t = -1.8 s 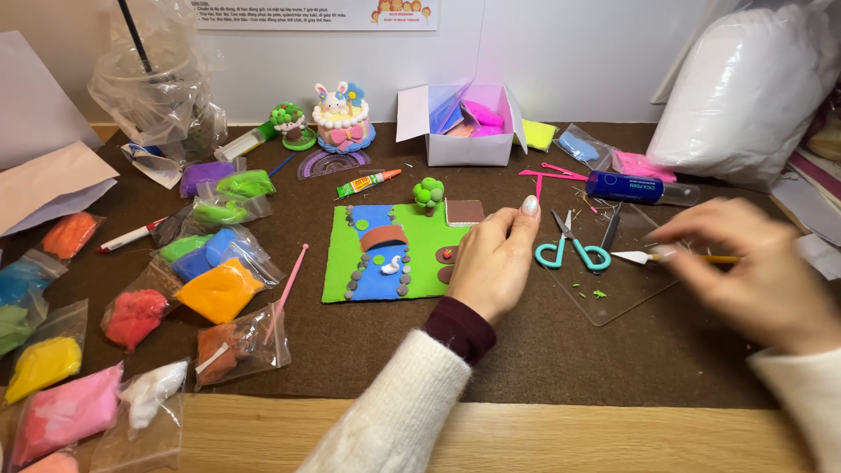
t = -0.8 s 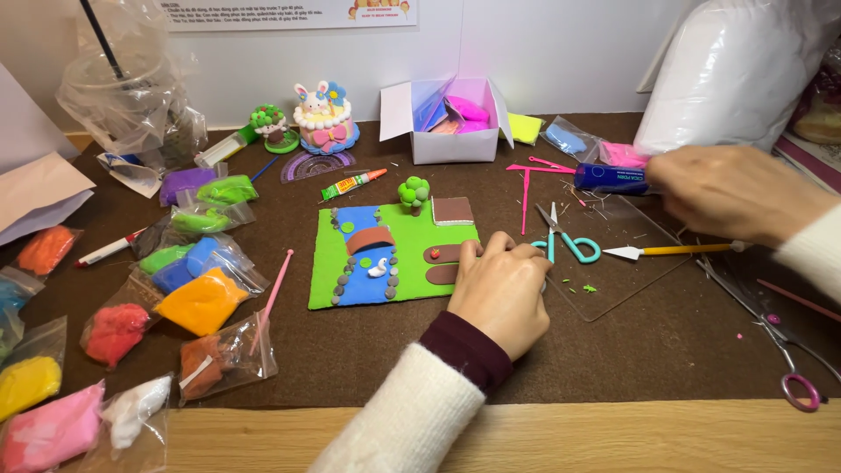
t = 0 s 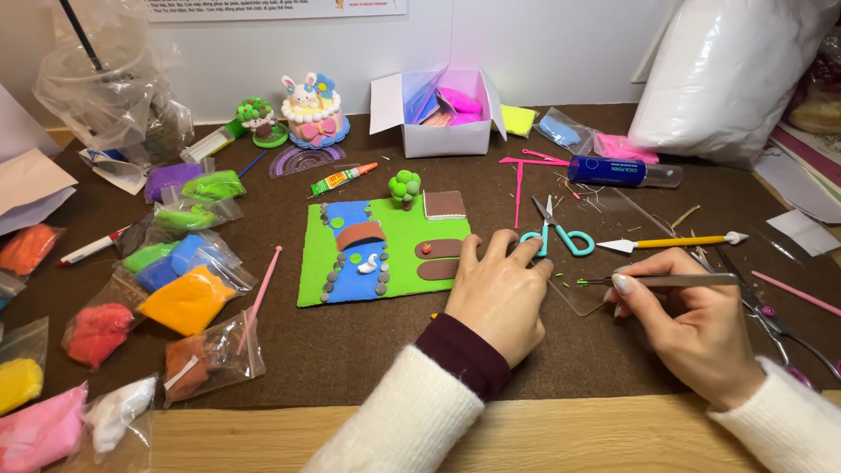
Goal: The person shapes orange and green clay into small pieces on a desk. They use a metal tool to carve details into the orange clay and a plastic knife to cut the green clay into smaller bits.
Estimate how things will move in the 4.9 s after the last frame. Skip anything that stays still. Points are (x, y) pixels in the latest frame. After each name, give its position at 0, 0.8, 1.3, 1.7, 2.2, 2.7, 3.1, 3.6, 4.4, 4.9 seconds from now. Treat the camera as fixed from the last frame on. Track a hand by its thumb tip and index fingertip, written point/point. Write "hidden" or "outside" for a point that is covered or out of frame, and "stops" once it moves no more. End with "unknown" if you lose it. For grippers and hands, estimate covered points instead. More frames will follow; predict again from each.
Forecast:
metal tweezers: (668, 280) (674, 274) (691, 295) (719, 275) (752, 274) (749, 289) (745, 288) (666, 287) (687, 272) (704, 249)
left hand: (529, 308)/(541, 279) (547, 282)/(556, 278) (584, 287)/(584, 287) (580, 274)/(586, 277) (588, 270)/(597, 271) (593, 260)/(607, 282) (597, 264)/(610, 287) (554, 249)/(554, 259) (546, 297)/(569, 300) (582, 266)/(587, 274)
right hand: (621, 285)/(619, 279) (630, 274)/(626, 290) (636, 288)/(634, 284) (675, 269)/(669, 269) (701, 267)/(695, 262) (684, 278)/(683, 274) (683, 278)/(684, 276) (618, 282)/(615, 280) (640, 273)/(638, 280) (679, 250)/(666, 248)

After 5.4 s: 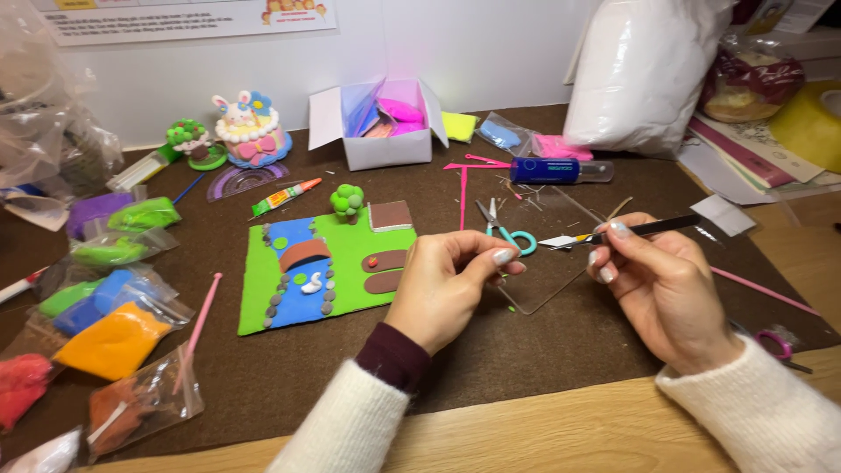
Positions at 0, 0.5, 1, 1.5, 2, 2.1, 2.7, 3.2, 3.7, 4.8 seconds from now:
metal tweezers: (631, 231) (636, 231) (567, 312) (549, 314) (565, 301) (563, 306) (553, 304) (561, 302) (607, 279) (606, 284)
left hand: (511, 249)/(519, 258) (492, 246)/(500, 261) (478, 247)/(479, 257) (495, 258)/(475, 278) (488, 255)/(482, 265) (489, 253)/(477, 268) (488, 265)/(479, 269) (493, 258)/(478, 271) (492, 256)/(491, 270) (534, 259)/(546, 294)
right hand: (613, 232)/(605, 230) (611, 231)/(607, 231) (546, 324)/(534, 298) (523, 326)/(503, 282) (537, 310)/(528, 284) (536, 310)/(524, 282) (526, 311)/(511, 273) (534, 304)/(524, 283) (575, 270)/(562, 251) (543, 285)/(578, 260)

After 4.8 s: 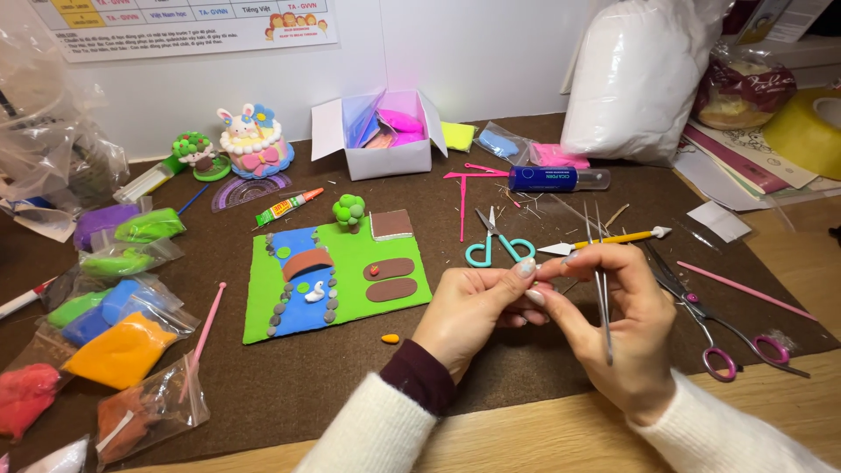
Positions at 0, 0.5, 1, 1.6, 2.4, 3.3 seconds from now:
metal tweezers: (602, 289) (576, 289) (570, 302) (589, 318) (596, 315) (596, 323)
left hand: (532, 265)/(545, 299) (498, 286)/(496, 271) (481, 300)/(495, 285) (479, 298)/(493, 275) (477, 299)/(495, 273) (483, 296)/(499, 264)
right hand: (541, 290)/(575, 266) (550, 276)/(552, 271) (559, 307)/(537, 285) stops

